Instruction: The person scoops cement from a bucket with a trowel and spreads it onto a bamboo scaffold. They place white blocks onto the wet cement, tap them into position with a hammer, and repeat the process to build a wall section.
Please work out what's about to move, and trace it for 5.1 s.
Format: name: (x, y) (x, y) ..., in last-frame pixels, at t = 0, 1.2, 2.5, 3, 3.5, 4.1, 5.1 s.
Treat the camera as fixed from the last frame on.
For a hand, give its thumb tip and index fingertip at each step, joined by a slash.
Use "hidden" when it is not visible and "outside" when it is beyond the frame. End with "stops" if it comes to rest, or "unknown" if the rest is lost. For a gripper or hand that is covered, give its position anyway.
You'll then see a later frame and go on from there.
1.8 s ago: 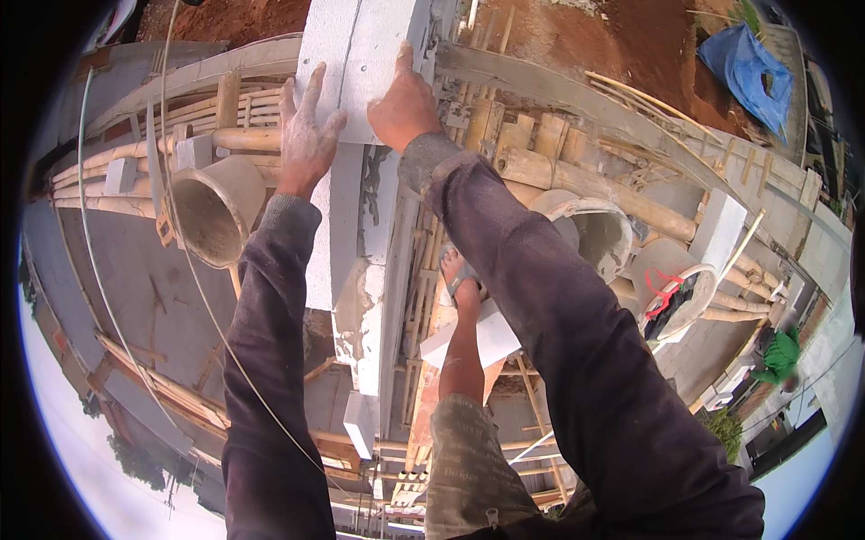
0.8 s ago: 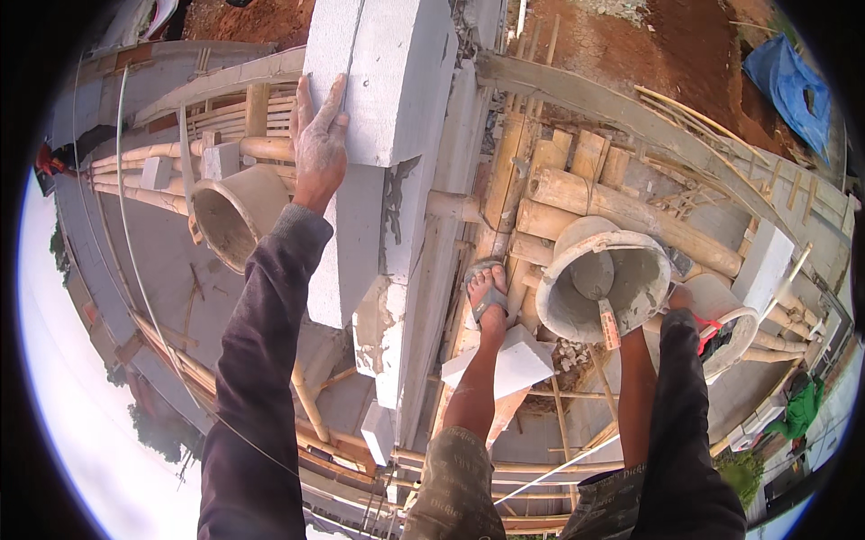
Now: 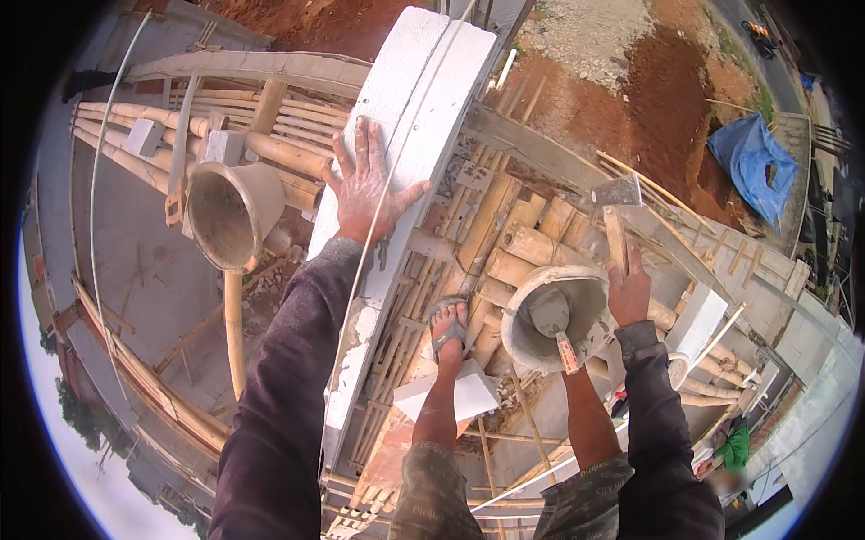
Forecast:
wooden-handled hammer: (615, 220) (423, 85) (402, 124) (484, 152) (447, 80) (636, 283) (609, 326)
left hand: (424, 186)/(371, 126) (370, 144)/(341, 135) (363, 144)/(354, 157) (426, 166)/(415, 115) (427, 167)/(408, 114) (340, 154)/(325, 121) (595, 450)/(584, 439)
right hand: (613, 267)/(629, 238) (452, 140)/(450, 96) (432, 178)/(448, 167) (460, 176)/(459, 183) (458, 150)/(475, 139) (613, 327)/(627, 323) (557, 348)/(564, 341)

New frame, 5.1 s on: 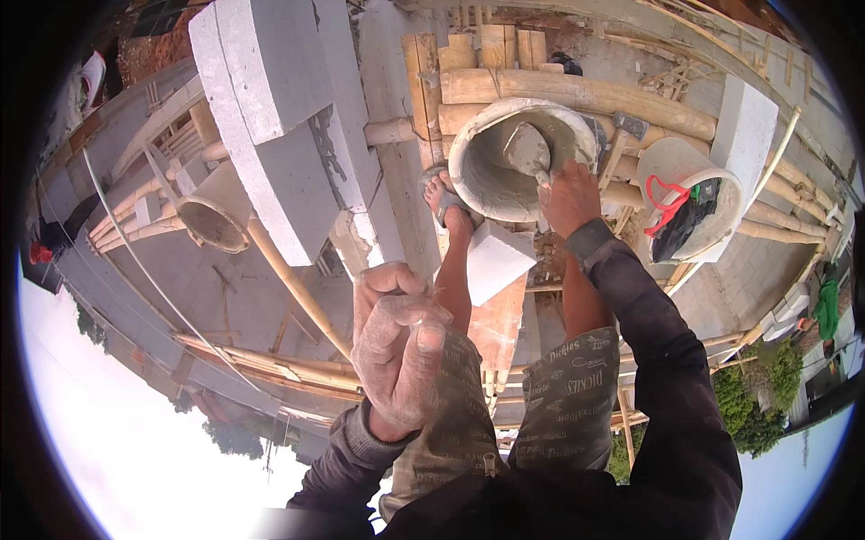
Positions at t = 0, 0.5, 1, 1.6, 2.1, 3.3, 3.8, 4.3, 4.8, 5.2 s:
cement trowel: (534, 159) (529, 147) (536, 141) (530, 146) (540, 187) (372, 216) (369, 205) (339, 147) (366, 211) (353, 172)
white bucket of cement: (522, 159) (522, 159) (522, 159) (522, 159) (511, 212) (522, 173) (539, 216) (538, 193) (537, 208) (535, 202)
left hand: (424, 351)/(437, 330) (325, 258)/(287, 249) (324, 248)/(283, 238) (462, 177)/(457, 165) (481, 241)/(465, 192) (511, 239)/(503, 224) (535, 278)/(532, 260) (540, 263)/(538, 244) (547, 276)/(544, 256) (543, 273)/(540, 254)
right hand: (547, 188)/(555, 177) (555, 173)/(566, 163) (555, 163)/(564, 159) (548, 160)/(554, 158) (538, 206)/(549, 197) (411, 229)/(418, 224) (382, 237)/(385, 234) (373, 176)/(376, 159) (405, 229)/(406, 214) (379, 194)/(385, 181)

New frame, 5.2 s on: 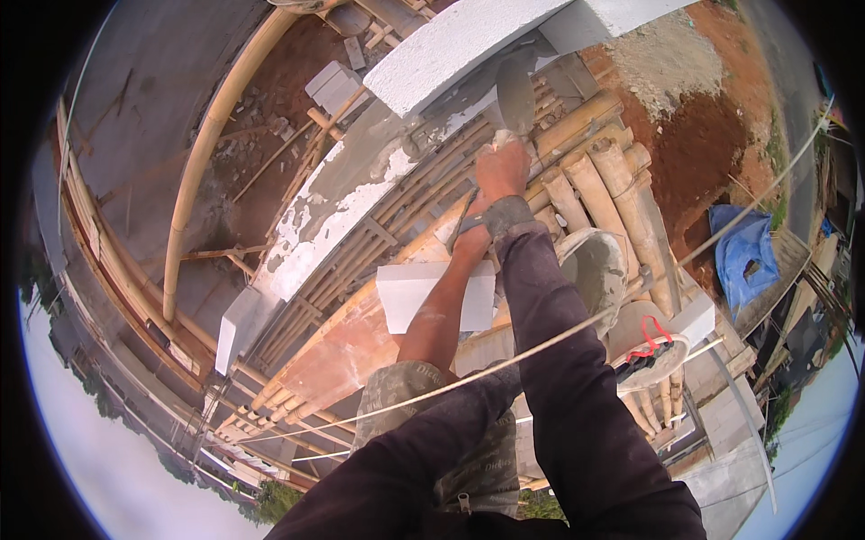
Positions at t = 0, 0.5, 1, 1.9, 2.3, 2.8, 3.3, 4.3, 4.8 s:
cement trowel: (512, 108) (401, 188) (461, 163) (405, 190) (402, 168) (405, 200) (409, 162) (571, 236) (622, 192)
white bucket of cement: (588, 281) (576, 286) (579, 284) (572, 291) (568, 287) (575, 280) (569, 279) (594, 224) (565, 221)
left hand: (550, 342)/(546, 324) (554, 336)/(549, 316) (562, 336)/(556, 316) (557, 339)/(551, 318) (552, 340)/(546, 319) (567, 333)/(559, 312) (556, 332)/(550, 307) (536, 267)/(540, 213) (535, 268)/(525, 246)
right hand: (486, 148)/(499, 144) (411, 239)/(418, 229) (448, 211)/(463, 206) (417, 223)/(428, 221) (402, 221)/(413, 214) (415, 239)/(424, 235) (424, 219)/(436, 207) (577, 281)/(584, 268) (650, 254)/(655, 242)

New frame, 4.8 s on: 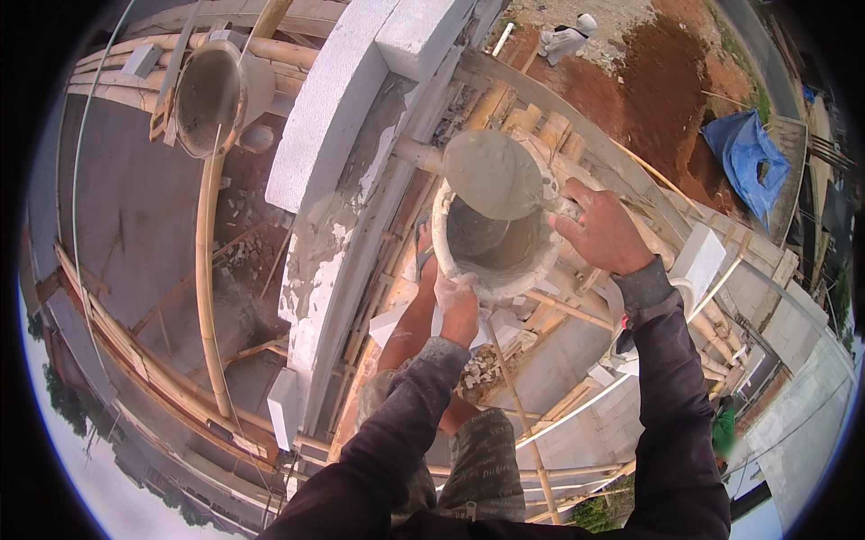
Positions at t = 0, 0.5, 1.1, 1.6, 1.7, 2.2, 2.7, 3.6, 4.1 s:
cement trowel: (503, 180) (473, 66) (465, 108) (458, 78) (454, 74) (562, 220) (529, 193) (524, 241) (564, 240)
white bucket of cement: (495, 223) (528, 241) (520, 240) (533, 244) (533, 242) (511, 217) (485, 201) (510, 237) (597, 227)
left hand: (475, 277)/(463, 261) (504, 294)/(496, 285) (500, 287)/(492, 282) (510, 296)/(492, 274) (510, 292)/(492, 271) (497, 277)/(490, 273) (476, 263)/(457, 249) (473, 295)/(467, 276) (512, 233)/(514, 223)
right hand: (556, 223)/(565, 207) (465, 57)/(484, 67) (485, 94)/(495, 90) (452, 61)/(475, 74) (461, 42)/(487, 53) (596, 205)/(605, 197) (557, 225)/(564, 203) (567, 261)/(575, 253) (575, 395)/(577, 392)

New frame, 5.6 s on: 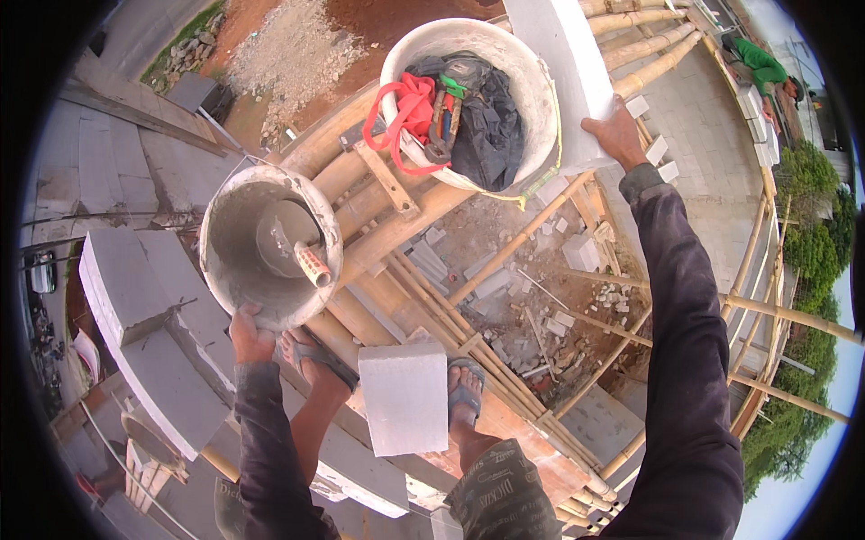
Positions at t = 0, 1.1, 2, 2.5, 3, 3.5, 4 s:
long white block: (565, 74) (776, 390) hidden (160, 445) (202, 417) (200, 397) (204, 393)
left hand: (256, 305)/(256, 295) (321, 480)/(302, 456) outside (244, 523)/(201, 502) (270, 471)/(238, 469) (255, 459)/(225, 460) (260, 451)/(235, 456)
right hand: (584, 120)/(613, 97) (746, 375)/(754, 297) unknown

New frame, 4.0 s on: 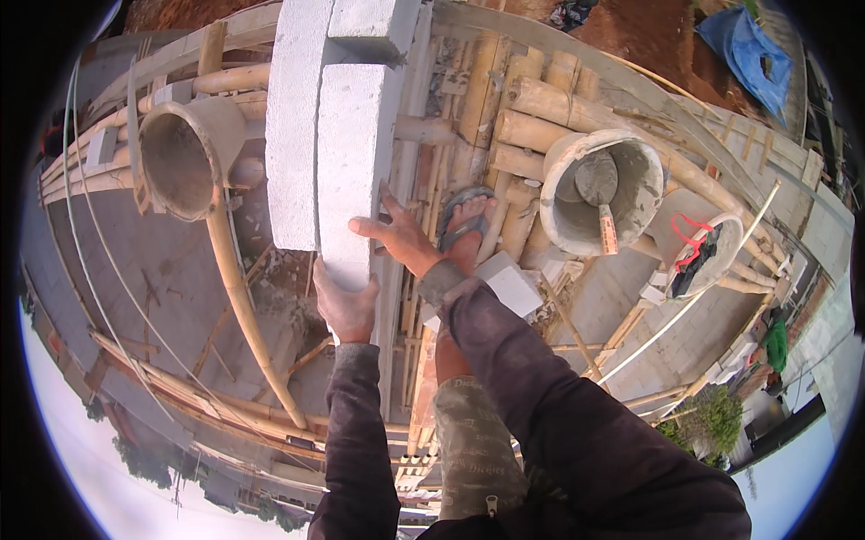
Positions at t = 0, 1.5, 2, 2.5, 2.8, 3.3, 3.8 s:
long white block: (354, 173) (359, 189) (350, 212) (354, 169) stops
left hand: (371, 277)/(319, 257) (374, 308)/(325, 296) (372, 327)/(325, 315) (371, 297)/(317, 280) (373, 297)/(319, 278) (371, 275)/(311, 256) (363, 232)/(307, 192)
right hand: (352, 224)/(378, 181) (357, 222)/(371, 188) (352, 249)/(364, 216) (350, 201)/(366, 176) (352, 199)/(368, 179) (350, 196)/(364, 180) (346, 193)/(373, 165)

